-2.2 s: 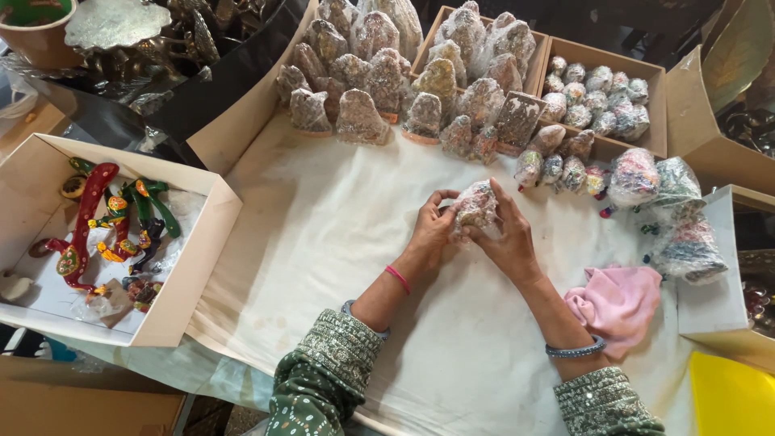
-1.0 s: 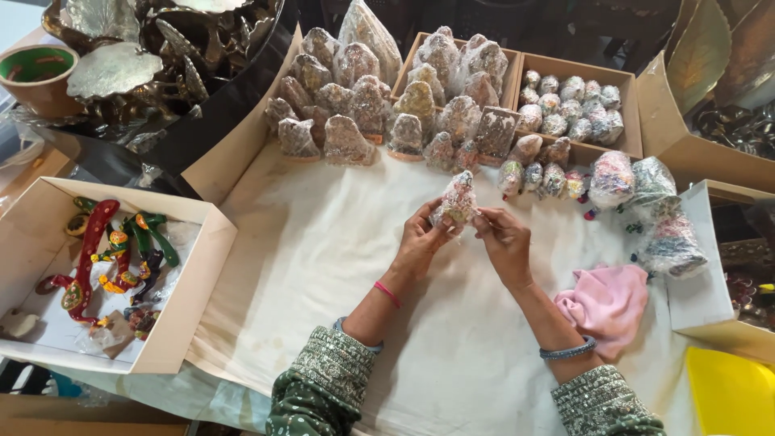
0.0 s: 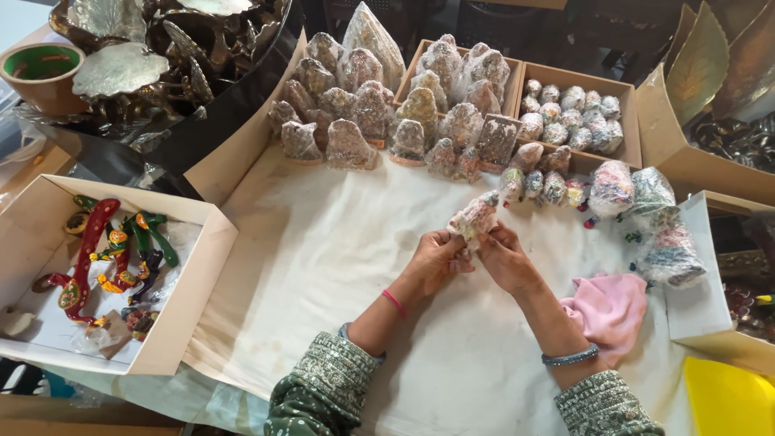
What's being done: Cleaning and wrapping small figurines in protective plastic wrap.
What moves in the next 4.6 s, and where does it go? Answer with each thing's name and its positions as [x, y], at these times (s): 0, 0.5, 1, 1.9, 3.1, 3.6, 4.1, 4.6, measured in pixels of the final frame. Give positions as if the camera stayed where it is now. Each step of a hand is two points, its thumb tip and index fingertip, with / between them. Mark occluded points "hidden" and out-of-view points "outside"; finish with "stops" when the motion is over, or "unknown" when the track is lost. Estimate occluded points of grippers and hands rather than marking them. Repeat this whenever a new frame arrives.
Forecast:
small plastic-wrapped idol figurine: [475, 218] [484, 208] [470, 217] [453, 222] [456, 218] [459, 218] [466, 226] [470, 224]
left hand: [465, 239]/[468, 243] [465, 236]/[472, 229] [442, 219]/[472, 229] [449, 219]/[453, 212] [453, 233]/[453, 201] [455, 234]/[458, 203] [458, 234]/[464, 210] [448, 224]/[451, 217]
right hand: [481, 236]/[468, 221] [496, 221]/[485, 213] [476, 231]/[472, 214] [465, 240]/[463, 220] [459, 240]/[460, 237] [461, 238]/[458, 229] [459, 241]/[487, 201] [473, 234]/[473, 219]

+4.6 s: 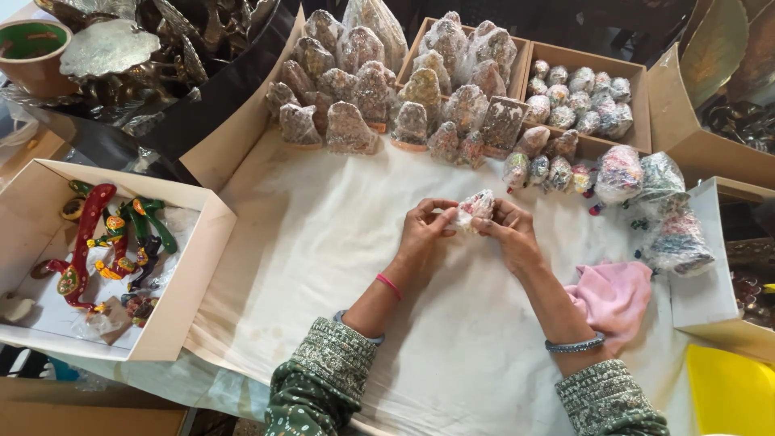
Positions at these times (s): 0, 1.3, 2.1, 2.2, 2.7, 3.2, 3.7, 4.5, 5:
left hand: [451, 210]/[455, 202] [455, 221]/[455, 211] [460, 226]/[458, 211] [462, 226]/[458, 212] [468, 224]/[466, 216] [461, 222]/[461, 214] [467, 227]/[457, 215] [460, 219]/[464, 207] [465, 223]/[469, 211]
right hand: [477, 220]/[478, 204] [511, 200]/[480, 206] [471, 228]/[476, 199] [469, 228]/[471, 206] [477, 222]/[475, 207] [485, 214]/[474, 205] [473, 222]/[474, 209] [482, 215]/[481, 207] [481, 218]/[481, 207]

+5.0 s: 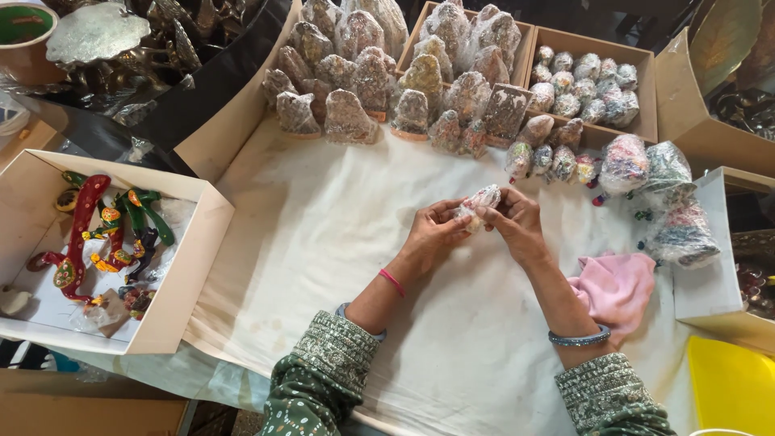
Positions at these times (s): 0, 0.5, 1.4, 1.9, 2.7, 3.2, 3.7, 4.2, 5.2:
small plastic-wrapped idol figurine: [480, 206] [481, 207] [478, 210] [478, 217] [459, 211] [471, 215] [469, 219] [469, 219] [467, 204]
left hand: [465, 214]/[469, 202] [464, 213]/[469, 204] [473, 218]/[471, 211] [473, 228]/[472, 217] [450, 224]/[447, 213] [460, 226]/[457, 210] [460, 229]/[457, 214] [460, 228]/[456, 212] [456, 216]/[453, 205]
right hand: [482, 209]/[481, 198] [482, 209]/[481, 197] [478, 215]/[481, 205] [480, 219]/[482, 211] outside outside outside outside outside

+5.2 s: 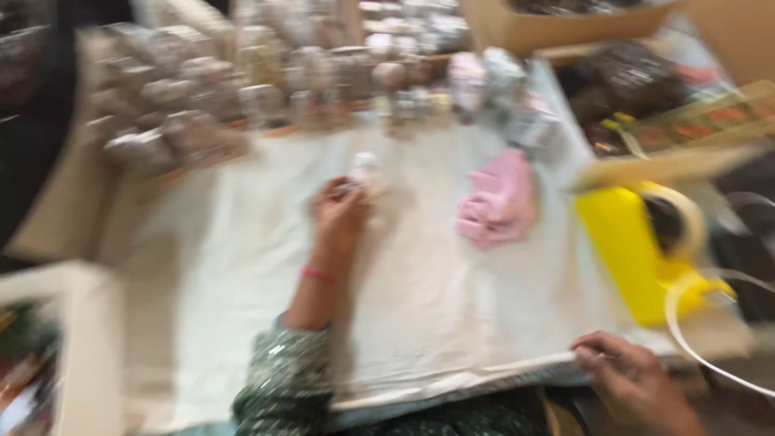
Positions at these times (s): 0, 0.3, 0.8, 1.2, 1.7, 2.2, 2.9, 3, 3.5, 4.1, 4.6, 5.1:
left hand: [359, 187]/[353, 179] [368, 187]/[361, 176] [366, 186]/[362, 177] [367, 187]/[366, 179] [363, 190]/[364, 178] [367, 191]/[367, 180] [357, 183]/[359, 177] [356, 184]/[359, 176] [342, 180]/[346, 170] [376, 195]/[365, 174] [339, 185]/[347, 165] [349, 187]/[350, 168]
right hand: [588, 351]/[585, 348] [426, 240]/[426, 235] [383, 183]/[376, 176] [375, 188]/[370, 182] [379, 187]/[373, 181] [374, 189]/[379, 179] [378, 184]/[384, 170] [379, 181]/[389, 170] [382, 177]/[386, 156] [364, 192]/[385, 173] [377, 180]/[375, 161] [367, 192]/[370, 172]

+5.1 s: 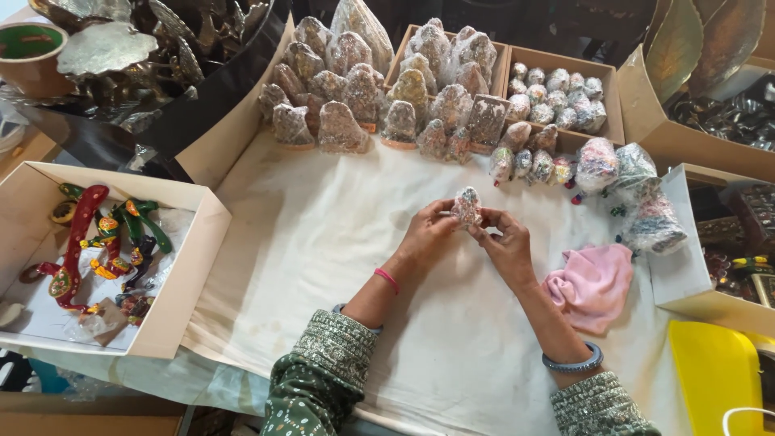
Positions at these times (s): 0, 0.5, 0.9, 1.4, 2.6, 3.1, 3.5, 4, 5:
small plastic-wrapped idol figurine: [466, 207] [453, 204] [449, 202] [453, 208] [453, 211] [452, 211] [451, 210] [457, 209] [485, 155]
wrapped green bird figurine: [501, 163] [501, 163] [501, 163] [501, 163] [572, 214] [594, 217] stops
left hand: [455, 218]/[461, 202] [458, 221]/[449, 197] [457, 216]/[445, 194] [460, 222]/[447, 198] [458, 224]/[446, 200] [457, 224]/[446, 200] [458, 222]/[446, 201] [460, 223]/[448, 204] [448, 219]/[444, 208]
right hand: [470, 229]/[478, 212] [474, 229]/[481, 208] [483, 228]/[487, 214] [491, 224]/[495, 213] [565, 231]/[579, 211] [587, 233]/[603, 213] [521, 241]/[529, 228] [459, 208]/[463, 188] [480, 150]/[488, 137]

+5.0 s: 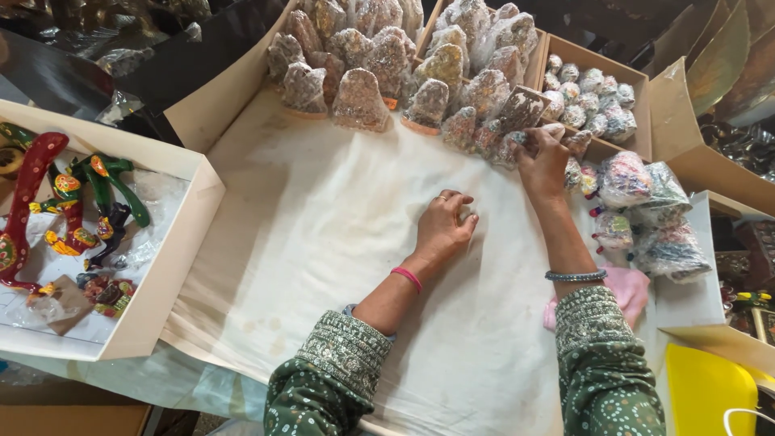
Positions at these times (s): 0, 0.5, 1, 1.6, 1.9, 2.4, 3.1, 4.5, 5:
wrapped dark blue bird figurine: [552, 169] [552, 169] [552, 169] [552, 169] [552, 169] [552, 169] [552, 169] [608, 217] [605, 213]
left hand: [475, 217]/[471, 204] [475, 218]/[471, 208] [475, 219]/[471, 208] [474, 218]/[471, 208] [476, 219]/[473, 209] [481, 227]/[482, 213] [515, 386]/[533, 332] [512, 363]/[528, 333] [512, 362]/[528, 332]
right hand: [512, 145]/[522, 132] [516, 142]/[529, 130] [513, 145]/[526, 130] [513, 142]/[522, 129] [520, 145]/[526, 124] [532, 222]/[536, 214] [587, 302]/[594, 275] [613, 229]/[619, 214] [611, 230]/[620, 208]

